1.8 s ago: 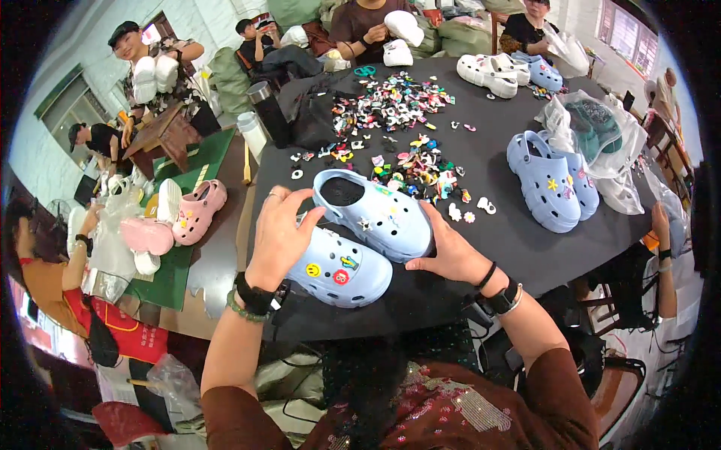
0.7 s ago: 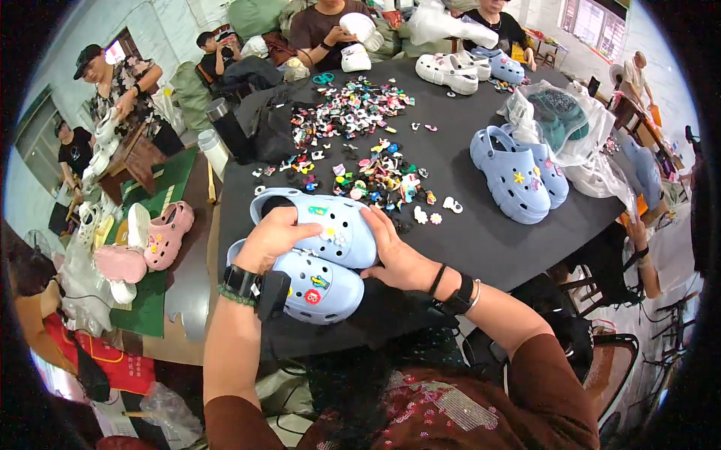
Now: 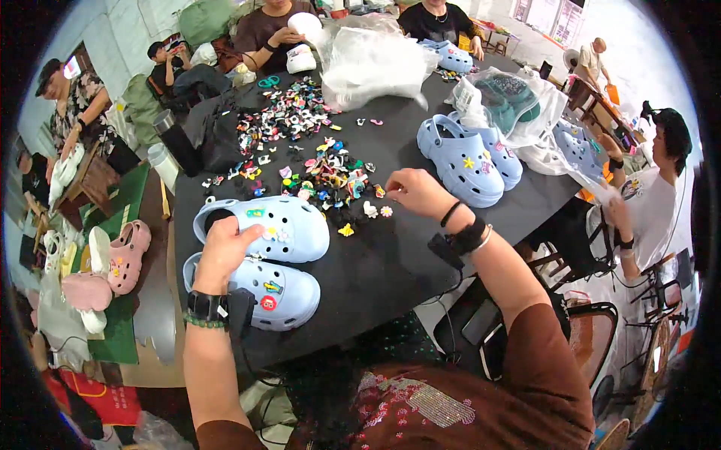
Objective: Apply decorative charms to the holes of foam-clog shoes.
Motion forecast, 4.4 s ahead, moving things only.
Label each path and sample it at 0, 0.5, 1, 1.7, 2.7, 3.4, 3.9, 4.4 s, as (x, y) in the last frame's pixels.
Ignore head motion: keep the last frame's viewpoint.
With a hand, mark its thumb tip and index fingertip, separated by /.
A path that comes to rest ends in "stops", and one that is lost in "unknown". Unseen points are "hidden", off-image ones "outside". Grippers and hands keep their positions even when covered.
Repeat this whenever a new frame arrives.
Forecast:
small white star-like charm: hidden hidden (360, 185) (359, 174) (270, 208) (280, 211) hidden hidden
left hand: (259, 232)/(257, 229) (259, 228)/(255, 223) (277, 223)/(261, 229) (274, 224)/(260, 228) (272, 226)/(258, 230) (281, 220)/(262, 231) (280, 225)/(263, 232) (282, 227)/(263, 232)
right hand: (390, 195)/(391, 192) (354, 187)/(356, 172) (361, 199)/(364, 182) (367, 175)/(362, 171) (281, 211)/(279, 202) (288, 212)/(292, 200) (290, 219)/(274, 173) (294, 218)/(278, 172)

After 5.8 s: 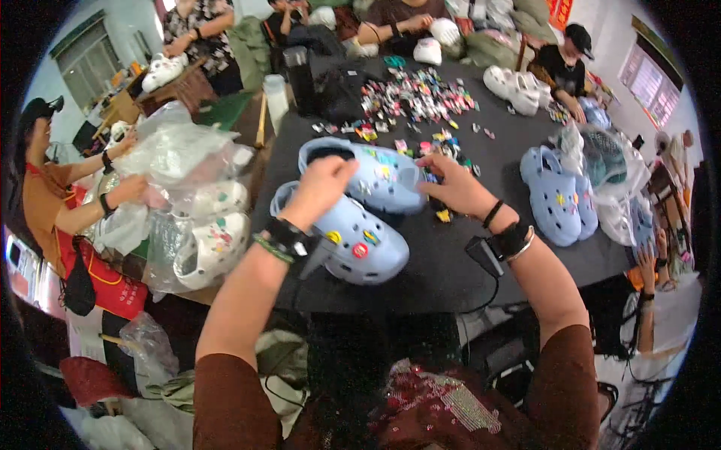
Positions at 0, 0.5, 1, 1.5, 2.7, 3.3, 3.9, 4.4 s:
small dark curved charm: hidden hidden hidden (455, 184) (399, 205) (365, 222) (364, 233) (367, 225)
left hand: (358, 170)/(345, 179) (335, 189)/(325, 176) (355, 225)/(348, 220) (353, 212)/(356, 211) (357, 204)/(358, 212) (357, 202)/(359, 213) (352, 213)/(343, 231) (352, 214)/(341, 225)
right hand: (420, 189)/(421, 166) (448, 252)/(447, 239) (465, 246)/(462, 239) (461, 207)/(459, 195) (404, 208)/(398, 200) (374, 223)/(369, 217) (368, 231)/(357, 189) (396, 235)/(396, 203)

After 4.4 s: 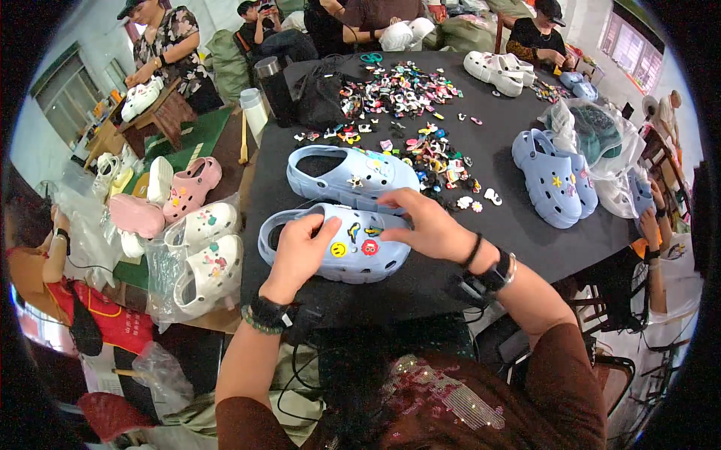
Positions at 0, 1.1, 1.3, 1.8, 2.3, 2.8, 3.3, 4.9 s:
light blue clog with white and green charms: (353, 177) (358, 170) (352, 170) (229, 140) (229, 159) stops
light blue clog with smiley and red charms: (340, 242) (354, 222) (349, 225) (221, 186) (203, 141) stops
light blue clog with yellow star and purple charms: (546, 179) (546, 179) (546, 179) (546, 179) (546, 179) (546, 179) (546, 179) (357, 281)
light blue clog with pink charms: (584, 184) (584, 184) (584, 184) (584, 184) (584, 184) (584, 184) (584, 184) (393, 200)
small dark curved charm: (354, 233) (360, 207) (361, 216) (222, 167) hidden hidden hidden hidden
left hand: (337, 224)/(327, 236) (355, 198)/(353, 175) (353, 208)/(342, 183) (210, 161)/(205, 142) (160, 214)/(149, 204) (163, 239)/(153, 232) (226, 259)/(198, 244) (323, 237)/(319, 201)
right hand: (386, 240)/(382, 206) (447, 243)/(446, 231) (447, 243)/(446, 232) (453, 240)/(451, 230) (438, 243)/(437, 233) (436, 242)/(436, 232) (551, 159)/(559, 140) (360, 269)/(347, 246)

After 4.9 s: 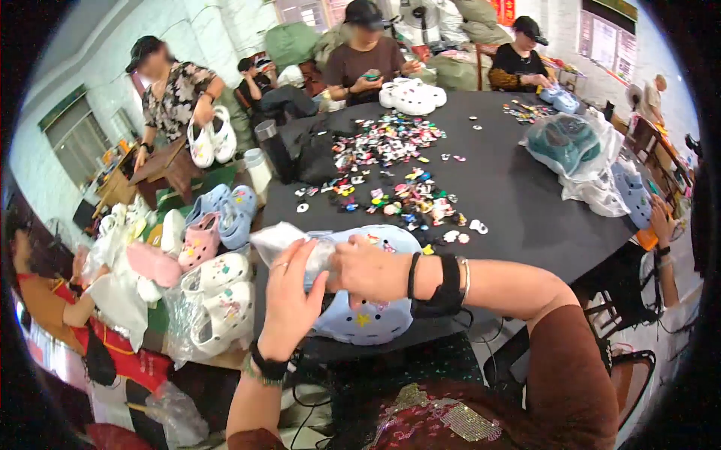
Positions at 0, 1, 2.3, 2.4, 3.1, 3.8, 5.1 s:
light blue clog with pink charms: (377, 241) (362, 249) (361, 248) (359, 249) (361, 248) (352, 250) (352, 254)
small red and white round charm: hidden hidden hidden hidden (434, 229) (393, 222) (368, 251)
left hand: (320, 276)/(314, 247) (324, 275)/(334, 266) (328, 282)/(333, 276) (327, 283)/(331, 277) (327, 283)/(330, 275) (327, 280)/(337, 271) (332, 280)/(340, 269)
right hand: (357, 304)/(343, 284) (412, 315)/(420, 254) (456, 265)/(453, 253) (457, 262)/(455, 251) (437, 252)/(435, 236) (399, 227)/(397, 219) (370, 258)/(340, 224)

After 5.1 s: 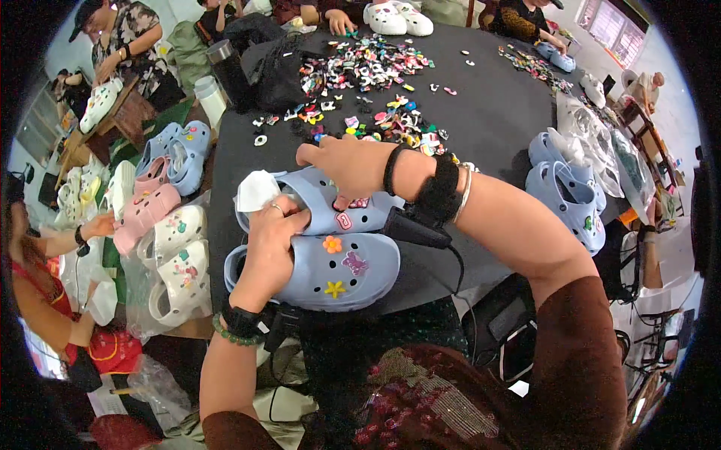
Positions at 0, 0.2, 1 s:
right hand: (348, 205)/(310, 160) (345, 198)/(325, 158) (433, 155)/(430, 149)

